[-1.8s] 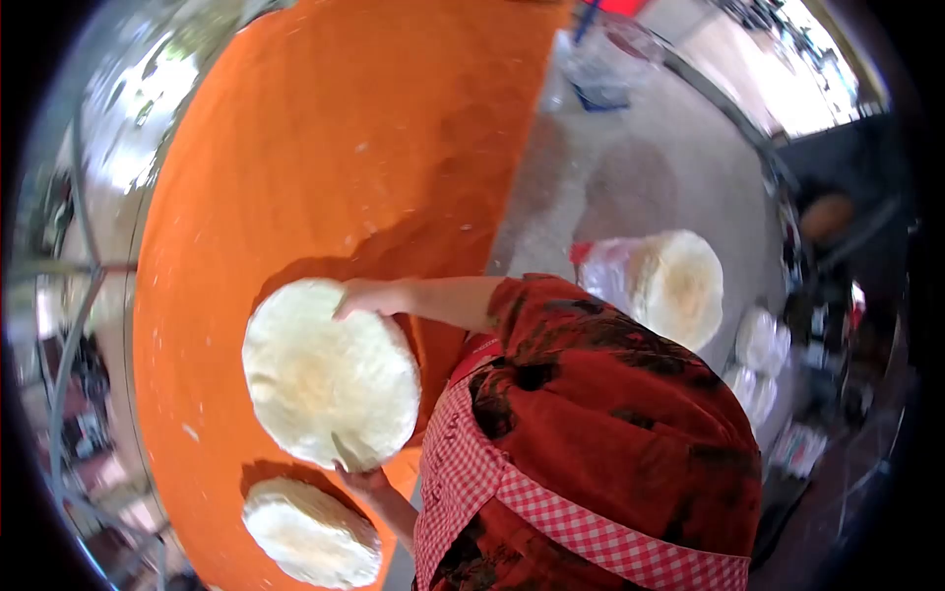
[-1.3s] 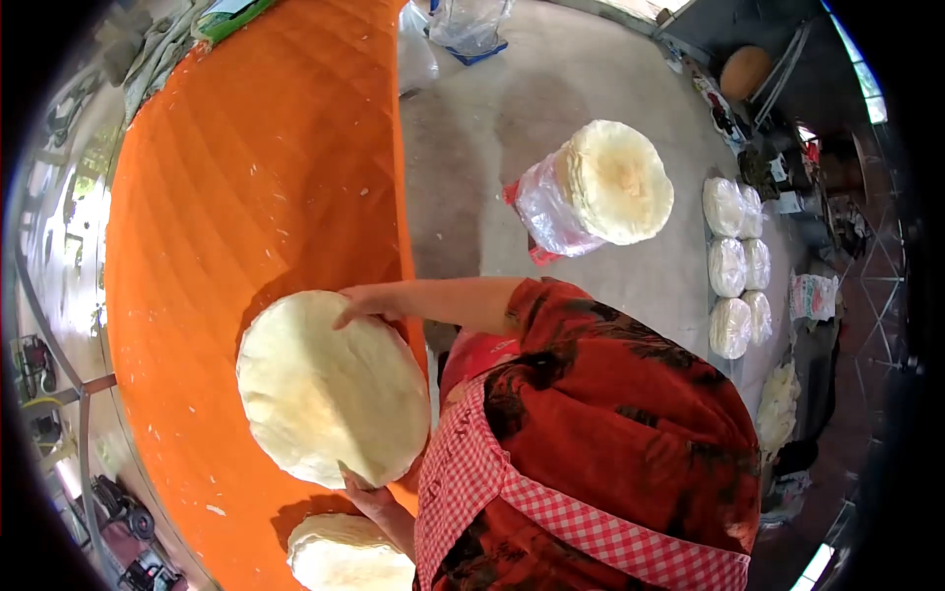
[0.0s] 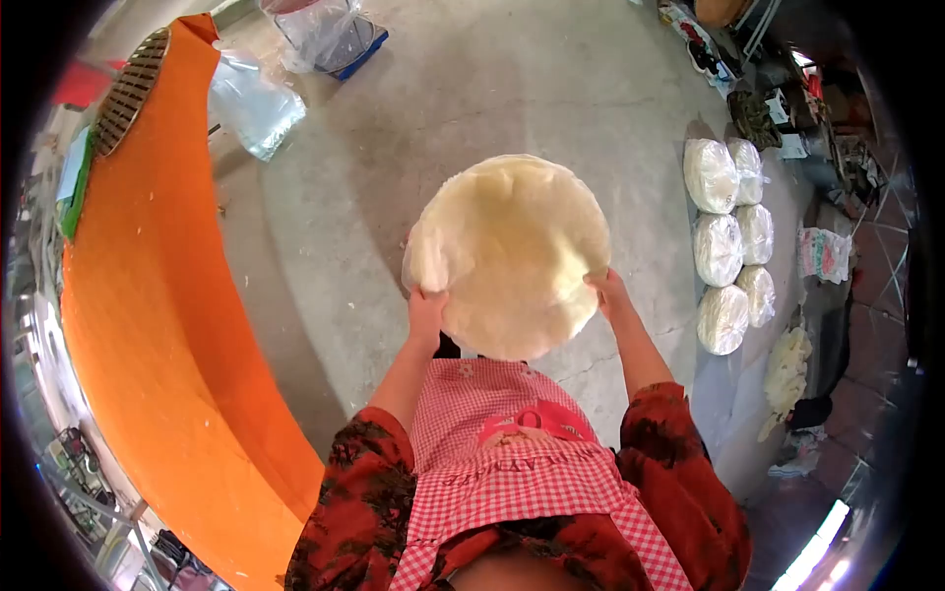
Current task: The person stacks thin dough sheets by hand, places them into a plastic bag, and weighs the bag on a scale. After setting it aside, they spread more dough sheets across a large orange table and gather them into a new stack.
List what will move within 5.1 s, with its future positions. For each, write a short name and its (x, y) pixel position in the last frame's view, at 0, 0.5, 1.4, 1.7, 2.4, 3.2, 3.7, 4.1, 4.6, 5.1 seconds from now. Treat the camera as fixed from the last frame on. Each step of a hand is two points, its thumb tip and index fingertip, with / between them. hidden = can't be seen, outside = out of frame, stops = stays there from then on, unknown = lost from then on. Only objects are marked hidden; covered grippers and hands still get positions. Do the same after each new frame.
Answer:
left hand: (445, 295)/(436, 277) (444, 300)/(434, 288) (431, 413)/(418, 401) (547, 513)/(542, 513) (541, 510)/(544, 503) (499, 552)/(499, 547) (440, 548)/(437, 543) (454, 498)/(454, 492) (419, 354)/(422, 349) (413, 408)/(414, 404)
right hand: (585, 279)/(585, 263) (586, 279)/(591, 266) (522, 173)/(518, 150) (504, 336)/(491, 326) (555, 427)/(562, 421) outside outside/(335, 588) (501, 446)/(501, 438) (629, 307)/(626, 309) (609, 392)/(608, 393)

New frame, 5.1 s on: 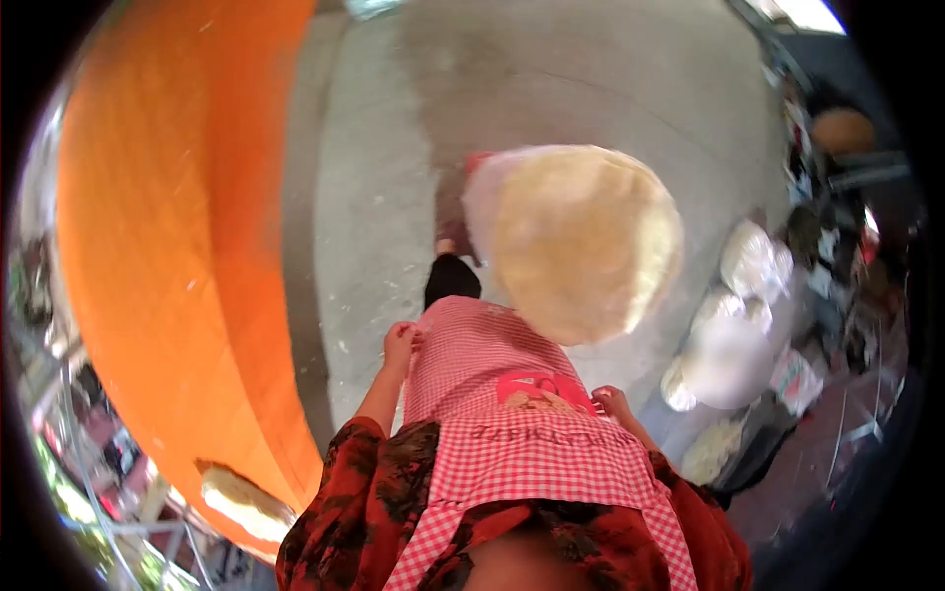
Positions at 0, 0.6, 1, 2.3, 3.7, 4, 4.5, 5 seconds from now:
round stack of dough sheets: (248, 504) (248, 504) (248, 504) (254, 517) (318, 451) (508, 392) (579, 243) (585, 260)
left hand: (413, 328)/(415, 325) (375, 499)/(378, 496) (311, 545)/(314, 538) (294, 544)/(288, 526) (258, 488)/(245, 458) (391, 404)/(393, 366) (511, 221)/(512, 196) (515, 250)/(516, 221)
right hand: (594, 393)/(592, 394) (337, 416)/(335, 411) (244, 505)/(244, 488) (230, 527)/(229, 514) (406, 479)/(409, 446) (600, 433)/(615, 401) (636, 298)/(642, 289) (637, 306)/(640, 298)

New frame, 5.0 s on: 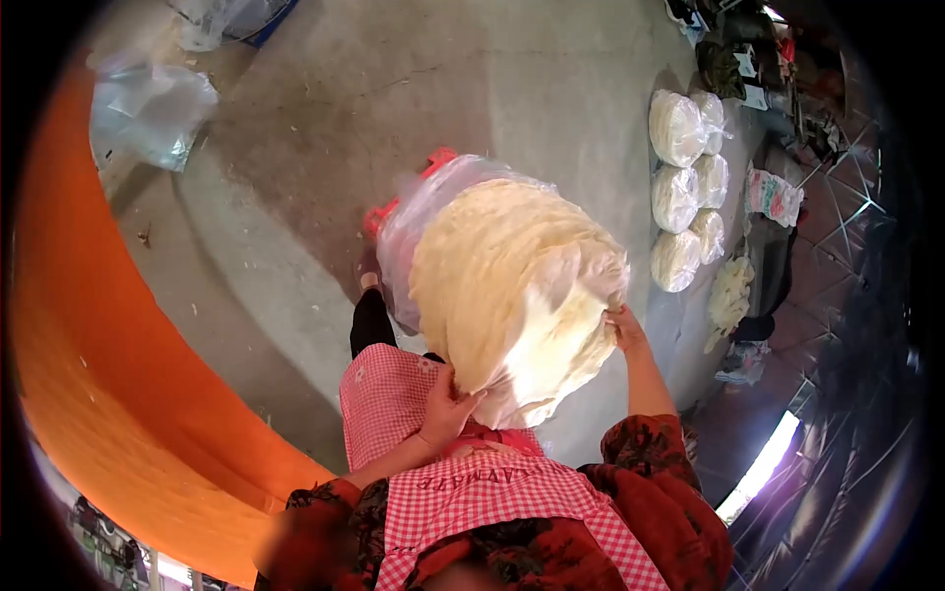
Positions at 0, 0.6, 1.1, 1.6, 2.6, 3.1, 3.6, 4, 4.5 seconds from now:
round stack of dough sheets: (539, 325) (529, 305) stops
clear plastic bag holding dough sheets: (425, 229) (425, 229) (425, 229) (425, 229) (425, 229) (425, 229) (429, 232) (417, 218) (415, 213)
left hand: (479, 391)/(464, 359) (469, 387)/(448, 359) (505, 331)/(508, 293) (516, 390)/(531, 370) (492, 306)/(496, 270) (517, 418)/(533, 396) (381, 261)/(376, 259) (379, 239)/(379, 242) (397, 234)/(385, 210)
right hand: (603, 316)/(603, 300) (625, 305)/(646, 277) (568, 237)/(581, 206) (572, 239)/(579, 207) (579, 320)/(603, 295) (501, 228)/(511, 198) (496, 225)/(495, 194) (496, 225)/(496, 193) (492, 198)/(494, 188)

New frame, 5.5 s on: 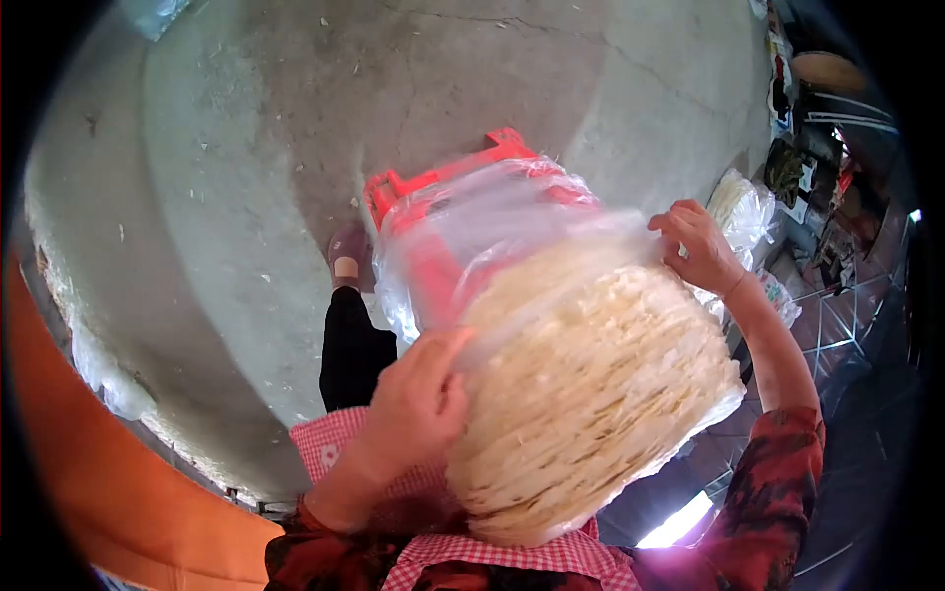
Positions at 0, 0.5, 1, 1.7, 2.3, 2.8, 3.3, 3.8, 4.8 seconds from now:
clear plastic bag holding dough sheets: (509, 259) (531, 268) (535, 263) (574, 300) (579, 311) (630, 364) (626, 375) (620, 427) (593, 455)
left hand: (460, 375)/(473, 339) (420, 449)/(424, 419) (444, 497)/(446, 480) (507, 459)/(504, 447) (469, 464)/(459, 454) (445, 401)/(450, 389) (567, 342)/(564, 337) (429, 514)/(425, 516) (443, 555)/(439, 542)
right hand: (671, 245)/(657, 228) (680, 259)/(679, 252) (655, 352)/(652, 346) (629, 410)/(624, 403) (628, 418)/(627, 412) (703, 378)/(698, 363) (725, 303)/(719, 301) (713, 392)/(719, 380) (685, 446)/(687, 448)

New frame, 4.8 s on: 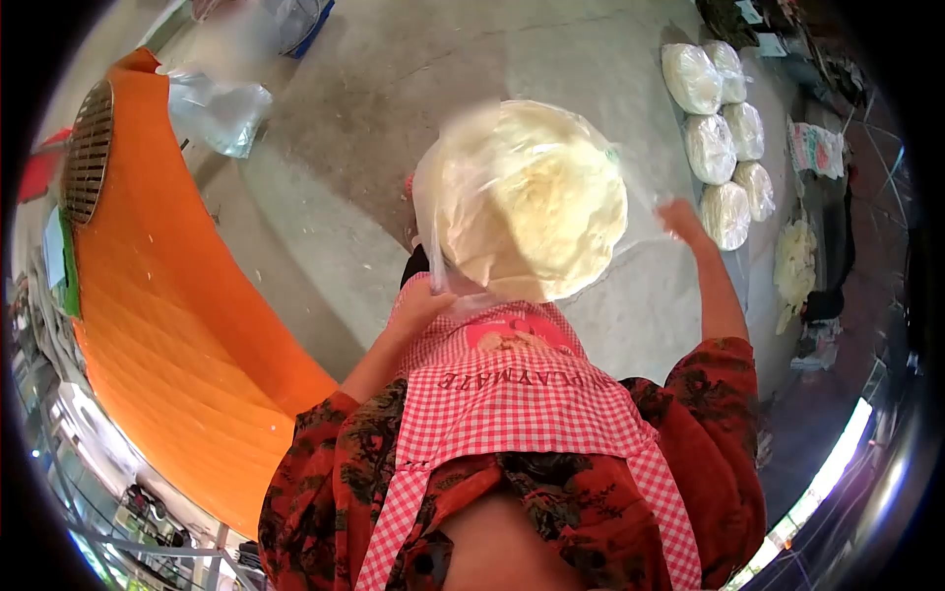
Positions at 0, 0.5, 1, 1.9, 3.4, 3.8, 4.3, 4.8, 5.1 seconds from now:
clear plastic bag holding dough sheets: (524, 207) (521, 192) (521, 192) (521, 192) (521, 192) (511, 184) (521, 182) (522, 192) (507, 195)
round slatted bamboo tray: (87, 152) (87, 152) (87, 153) (441, 175) (513, 198) (522, 187) (533, 189) (508, 190) (525, 189)
left hand: (449, 297)/(447, 291) (185, 231)/(196, 224) (82, 217)/(88, 218) (266, 250)/(296, 235) (412, 195)/(421, 149) (448, 196)/(450, 196) (498, 215)/(521, 180) (488, 191)/(496, 173) (515, 192)/(522, 177)
right hand: (653, 207)/(664, 213) (589, 234)/(586, 208) (430, 266)/(433, 258) (469, 328)/(485, 274) (507, 165)/(539, 144) (501, 170)/(535, 144) (557, 239)/(575, 209) (559, 248)/(562, 237) (480, 260)/(487, 264)

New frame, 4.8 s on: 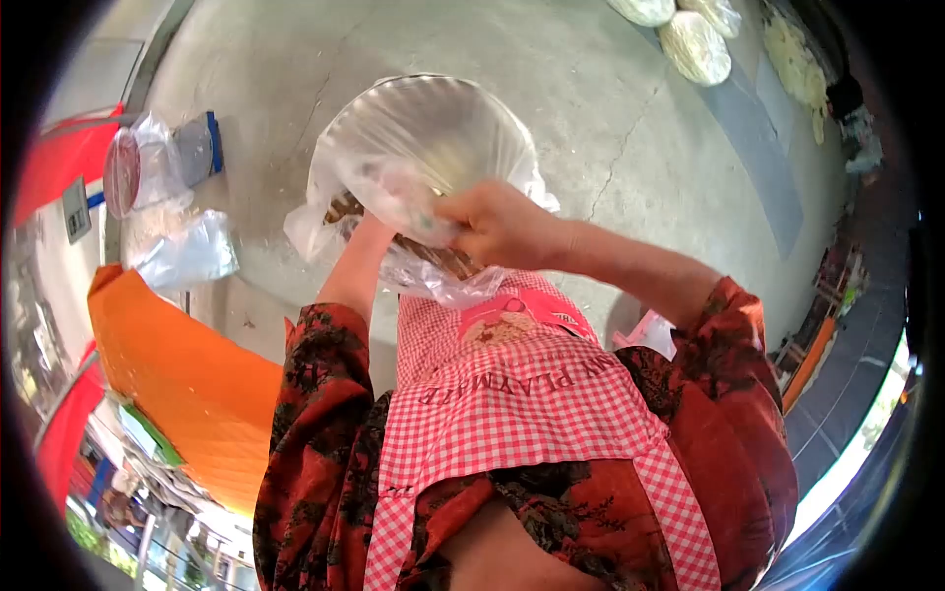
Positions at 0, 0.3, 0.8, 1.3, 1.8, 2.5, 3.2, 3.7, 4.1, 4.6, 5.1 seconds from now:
clear plastic bag holding dough sheets: (421, 185) (437, 178) (458, 164) (461, 164) (460, 159) (456, 173) (318, 182) (97, 175) (68, 195) (95, 168) (109, 166)
round slatted bamboo tray: (428, 177) (435, 172) (459, 154) (459, 154) (459, 154) (439, 176) (272, 190) (72, 201) (54, 209) (77, 183) (88, 177)
left hand: (413, 191)/(409, 171) (430, 179)/(426, 162) (417, 296)/(415, 265) (515, 218)/(522, 198) (527, 212)/(540, 201) (373, 251)/(391, 260) (235, 234)/(269, 223) unknown
right hand: (438, 243)/(442, 225) (426, 265)/(441, 261) (515, 227)/(520, 216) (556, 253)/(557, 180) (484, 185)/(465, 177) (452, 139)/(484, 196) (196, 235)/(233, 277) unknown

